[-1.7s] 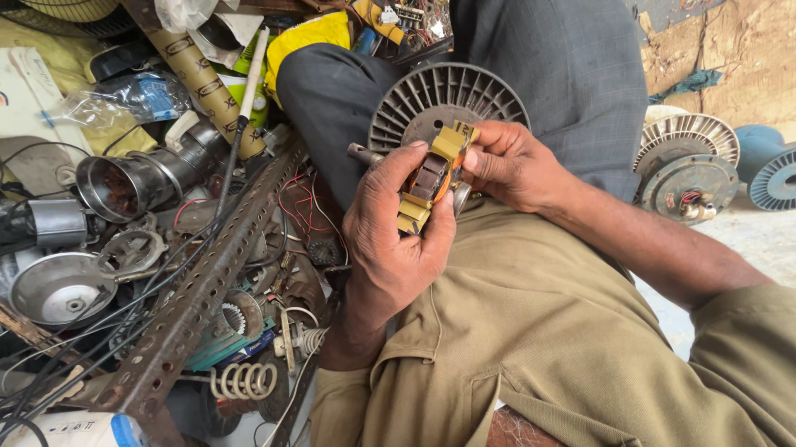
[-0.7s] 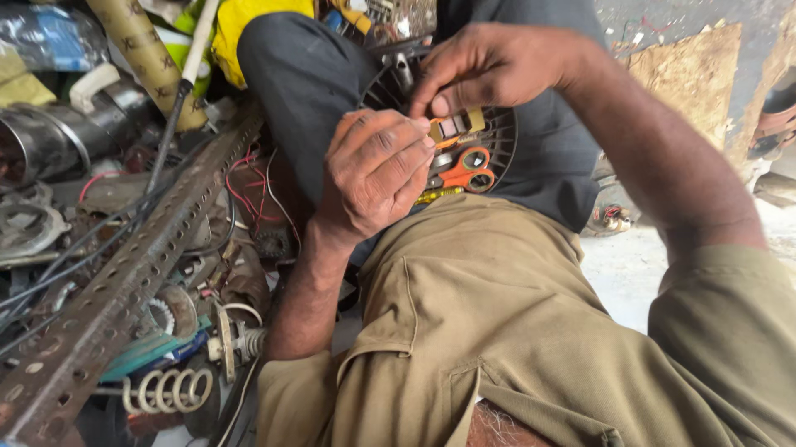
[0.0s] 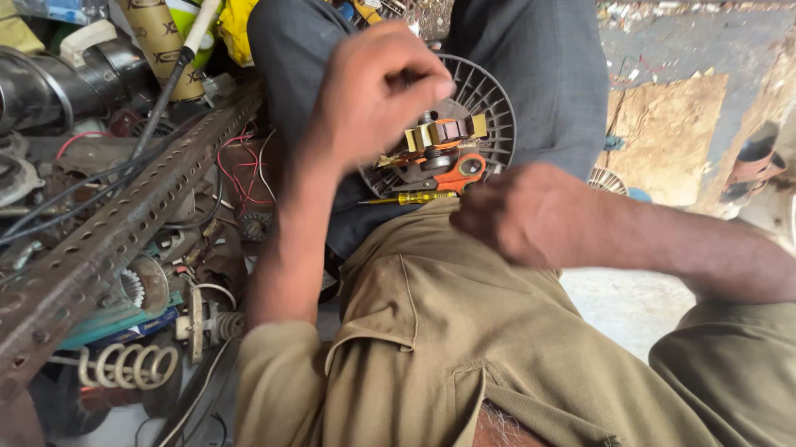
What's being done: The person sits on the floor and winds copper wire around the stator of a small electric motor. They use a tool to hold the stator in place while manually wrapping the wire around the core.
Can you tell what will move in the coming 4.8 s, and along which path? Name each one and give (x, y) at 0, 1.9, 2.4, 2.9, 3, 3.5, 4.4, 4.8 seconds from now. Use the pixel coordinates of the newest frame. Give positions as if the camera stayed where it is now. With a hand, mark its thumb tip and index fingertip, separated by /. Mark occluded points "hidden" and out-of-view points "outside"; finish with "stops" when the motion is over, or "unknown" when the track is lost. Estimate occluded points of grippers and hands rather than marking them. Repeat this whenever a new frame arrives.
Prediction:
left hand: (450, 104)/(445, 93) (464, 99)/(450, 89) (439, 150)/(431, 148) (431, 166)/(429, 163) (427, 152)/(419, 153) (439, 159)/(434, 156) (488, 80)/(469, 64) (437, 113)/(420, 111)
right hand: (486, 215)/(472, 206) (523, 59)/(515, 44) (474, 79)/(466, 69) (456, 152)/(453, 139) (444, 100)/(443, 88) (468, 151)/(463, 134) (513, 142)/(488, 123) (462, 78)/(460, 69)

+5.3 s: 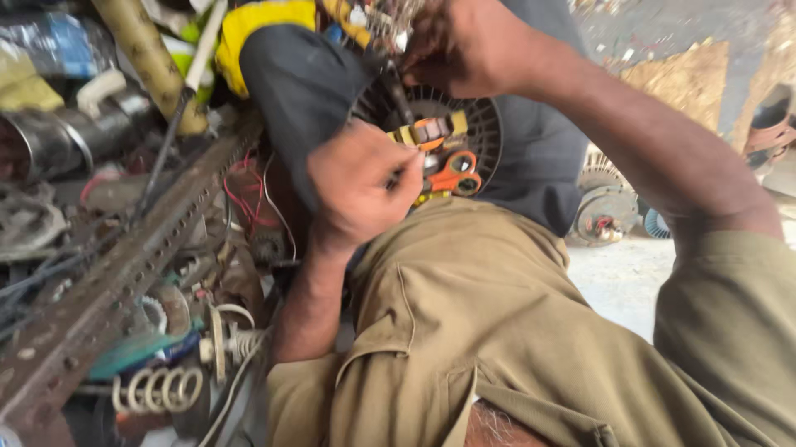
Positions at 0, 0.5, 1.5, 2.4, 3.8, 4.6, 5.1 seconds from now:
motor stator with shaft and copper coils: (423, 132) (423, 132) (423, 132) (423, 132) (412, 155) (416, 140) (404, 157)
thin copper winding wire: hidden hidden hidden hidden (430, 95) (424, 40) (425, 21)
left hand: (405, 158)/(397, 158) (410, 171)/(404, 167) (424, 112)/(417, 103) (424, 95)/(407, 88) (408, 171)/(383, 128) (390, 141)/(347, 84) unknown
right hand: (421, 103)/(414, 95) (433, 133)/(426, 127) (471, 191)/(447, 182) (461, 81)/(450, 69) (455, 36)/(456, 46) (437, 158)/(431, 118) (429, 174)/(419, 135)

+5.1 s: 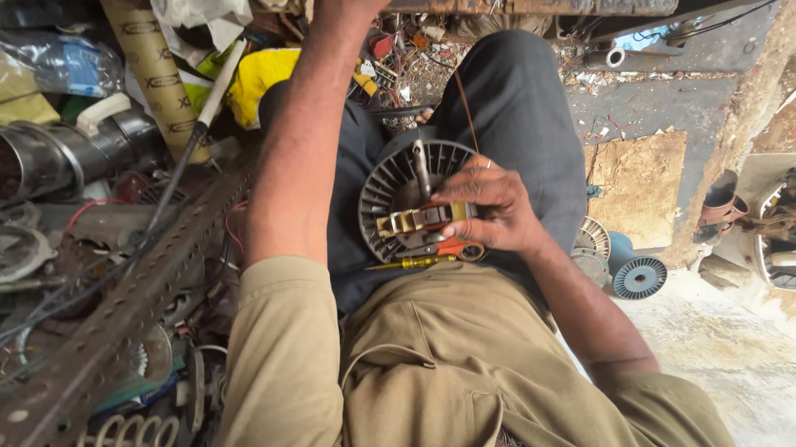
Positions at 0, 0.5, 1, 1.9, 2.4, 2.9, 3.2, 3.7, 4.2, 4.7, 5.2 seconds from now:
motor stator with shaft and copper coils: (427, 219) (430, 209) (441, 190) (427, 196) (445, 201) (446, 210) (456, 210) (481, 228) (497, 231) (482, 204) (456, 193)
thin copper winding wire: (468, 112) (454, 109) (458, 126) (439, 174) (458, 172) (480, 170) (488, 151) (449, 135) (449, 135) (449, 135) hidden
bundle of pale green wire: hidden hidden (239, 149) (271, 247) (284, 252) stops
right hand: (446, 235)/(440, 198) (451, 225)/(444, 189) (458, 201)/(455, 175) (447, 209)/(451, 185) (462, 213)/(467, 183) (461, 226)/(459, 189) (454, 230)/(452, 192) (532, 196)/(465, 183) (512, 193)/(454, 192) (511, 207)/(480, 175) (463, 216)/(459, 177)

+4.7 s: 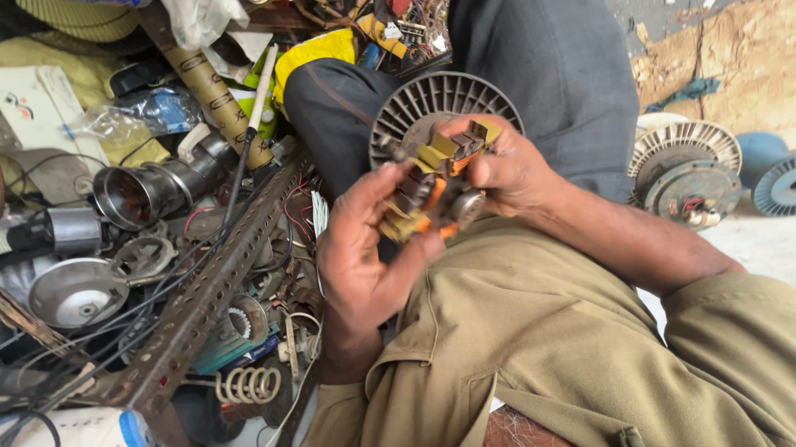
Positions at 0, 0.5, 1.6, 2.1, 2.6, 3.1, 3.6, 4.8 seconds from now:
motor stator with shaft and copper coils: (435, 178) (420, 170) (417, 191) stops
thin copper winding wire: (336, 99) hidden hidden hidden hidden (414, 132) hidden hidden
left hand: (431, 239)/(387, 174) (414, 188)/(384, 154) (446, 141)/(436, 134) (449, 140)/(426, 137) (412, 180)/(404, 181) (441, 219)/(441, 210) (449, 105)/(419, 115) (434, 162)/(415, 159)
right hand: (476, 172)/(442, 141) (446, 188)/(433, 146) (514, 230)/(494, 219) (495, 107)/(486, 99) (447, 112)/(439, 102) (500, 181)/(488, 167) (514, 42)/(526, 27) (461, 95)/(461, 85)

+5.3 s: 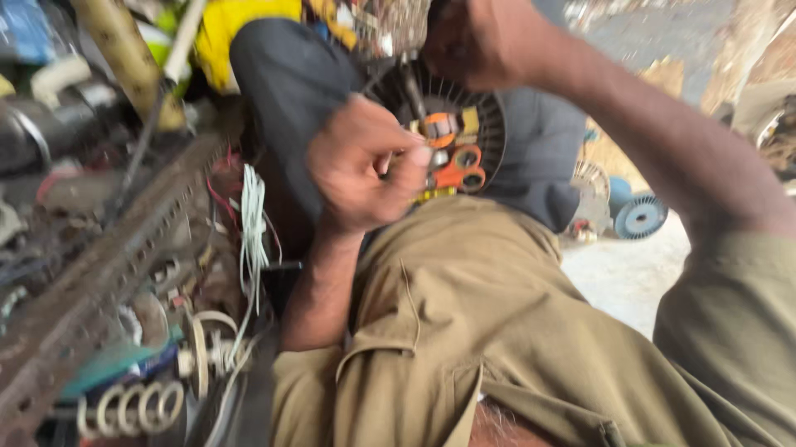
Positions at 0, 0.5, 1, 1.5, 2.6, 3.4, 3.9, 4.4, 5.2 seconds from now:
thin copper winding wire: hidden hidden (451, 39) hidden hidden (454, 43) (450, 21) (447, 1) hidden
left hand: (420, 137)/(401, 138) (434, 173)/(427, 172) (431, 168)/(415, 145) (435, 96)/(426, 94) (451, 75)/(441, 64) (439, 192)/(435, 185) (439, 67)/(419, 71) (430, 170)/(430, 159) (439, 88)/(418, 93)
right hand: (439, 67)/(430, 60) (451, 116)/(437, 109) (466, 169)/(465, 165) (484, 181)/(478, 178) (490, 190)/(471, 183) (500, 169)/(487, 157) (524, 77)/(516, 74) (452, 101)/(444, 84) (461, 57)/(457, 50)

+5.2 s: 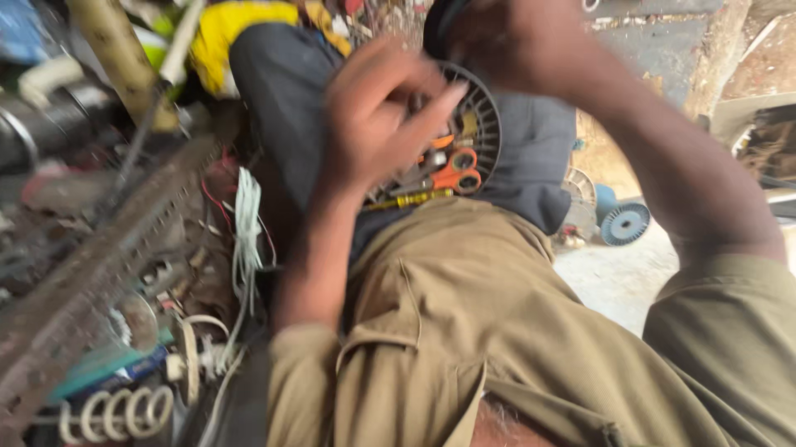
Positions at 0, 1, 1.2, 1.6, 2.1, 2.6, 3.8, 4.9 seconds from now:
thin copper winding wire: hidden hidden hidden hidden (476, 34) (405, 65) (462, 36) hidden
left hand: (445, 86)/(424, 90) (431, 169)/(427, 162) (468, 75)/(452, 65) (436, 180)/(429, 169) (446, 168)/(446, 158) (442, 90)/(448, 81) (446, 158)/(445, 146) (441, 95)/(446, 85)
right hand: (467, 59)/(463, 51) (450, 101)/(447, 93) (485, 26)/(483, 19) (440, 94)/(430, 84) (483, 151)/(486, 137) (510, 202)/(469, 177) (475, 145)/(486, 130) (493, 175)/(474, 166)

